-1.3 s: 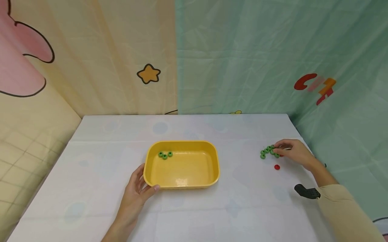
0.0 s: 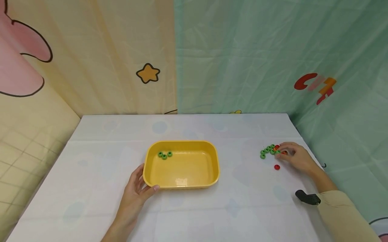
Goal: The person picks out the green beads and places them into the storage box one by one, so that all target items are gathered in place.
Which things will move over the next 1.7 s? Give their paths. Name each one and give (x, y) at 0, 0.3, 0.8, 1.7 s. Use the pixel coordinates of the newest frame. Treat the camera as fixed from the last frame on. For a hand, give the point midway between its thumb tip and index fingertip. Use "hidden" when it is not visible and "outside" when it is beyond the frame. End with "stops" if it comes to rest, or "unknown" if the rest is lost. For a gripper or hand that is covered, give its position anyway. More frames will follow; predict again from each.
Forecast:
green bead: (278, 153) (277, 147) (267, 142) (243, 137)
right hand: (276, 154) (277, 149) (266, 143) (241, 138)

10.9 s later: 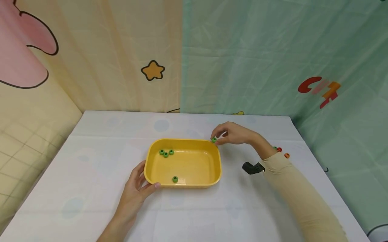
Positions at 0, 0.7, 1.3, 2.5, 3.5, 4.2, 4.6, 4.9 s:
green bead: (214, 140) (192, 142) (177, 151) stops
green bead: hidden (266, 155) (266, 155) (266, 155) (266, 155) (266, 155) (265, 153) (263, 147)
right hand: (212, 143) (190, 144) (177, 145) (212, 139) (255, 140) (266, 154) (265, 154) (262, 149)

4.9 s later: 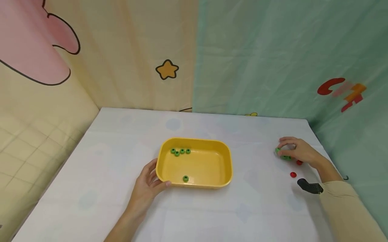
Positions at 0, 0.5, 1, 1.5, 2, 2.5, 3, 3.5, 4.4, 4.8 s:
green bead: (277, 150) (264, 143) (249, 142) (237, 140) (222, 144) (210, 145) (200, 144) (193, 152) stops
right hand: (276, 152) (264, 145) (248, 144) (237, 143) (221, 146) (210, 146) (199, 146) (196, 144) (213, 144) (222, 144)

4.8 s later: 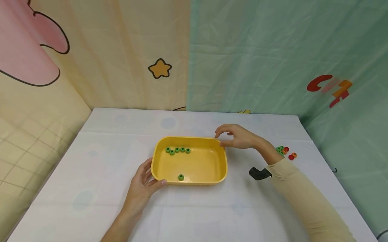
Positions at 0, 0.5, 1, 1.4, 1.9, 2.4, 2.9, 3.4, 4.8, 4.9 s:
green bead: (276, 152) (276, 152) (276, 152) (276, 152) (276, 152) (276, 152) (276, 148) (271, 140) (238, 136) (235, 136)
right hand: (216, 142) (232, 139) (251, 136) (267, 138) (275, 145) (275, 153) (275, 150) (270, 141) (237, 139) (234, 139)

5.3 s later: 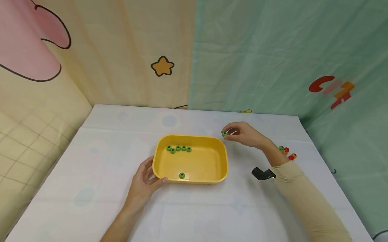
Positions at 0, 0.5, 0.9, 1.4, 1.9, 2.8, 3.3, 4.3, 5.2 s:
green bead: (224, 134) (209, 135) (200, 136) (193, 147) stops
right hand: (222, 136) (207, 137) (198, 138) (198, 138) (208, 138) (248, 133) (261, 136) (280, 146) (277, 144)

